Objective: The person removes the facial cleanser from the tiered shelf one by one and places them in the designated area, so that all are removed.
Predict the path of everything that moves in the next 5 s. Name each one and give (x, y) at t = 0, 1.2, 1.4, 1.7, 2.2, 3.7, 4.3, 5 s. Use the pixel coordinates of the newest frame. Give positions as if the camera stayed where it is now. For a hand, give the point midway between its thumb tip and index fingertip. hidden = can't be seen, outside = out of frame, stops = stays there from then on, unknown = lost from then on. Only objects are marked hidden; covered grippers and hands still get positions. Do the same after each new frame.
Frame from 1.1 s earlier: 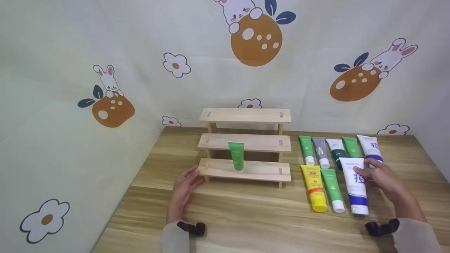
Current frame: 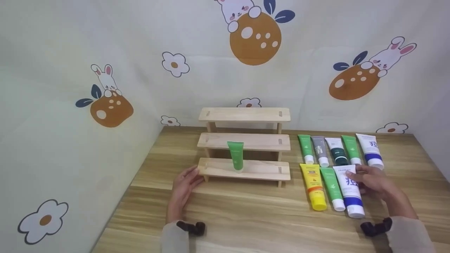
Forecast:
green tube with white cap: (236, 156) (236, 156) (236, 156) (236, 156) (236, 156) (236, 156) (236, 156) (251, 157)
right hand: (349, 173) (351, 174) (355, 169) (344, 158) (317, 146) (237, 154) (234, 157) (247, 157)

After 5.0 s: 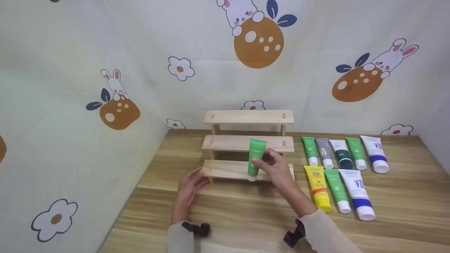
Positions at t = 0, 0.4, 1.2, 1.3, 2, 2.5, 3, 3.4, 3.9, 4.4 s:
green tube with white cap: (255, 159) (271, 157) (326, 153) (338, 151) (378, 155) (379, 176) (376, 187) (373, 189) stops
right hand: (251, 158) (267, 156) (324, 152) (336, 150) (374, 152) (378, 167) (375, 179) (374, 181) stops

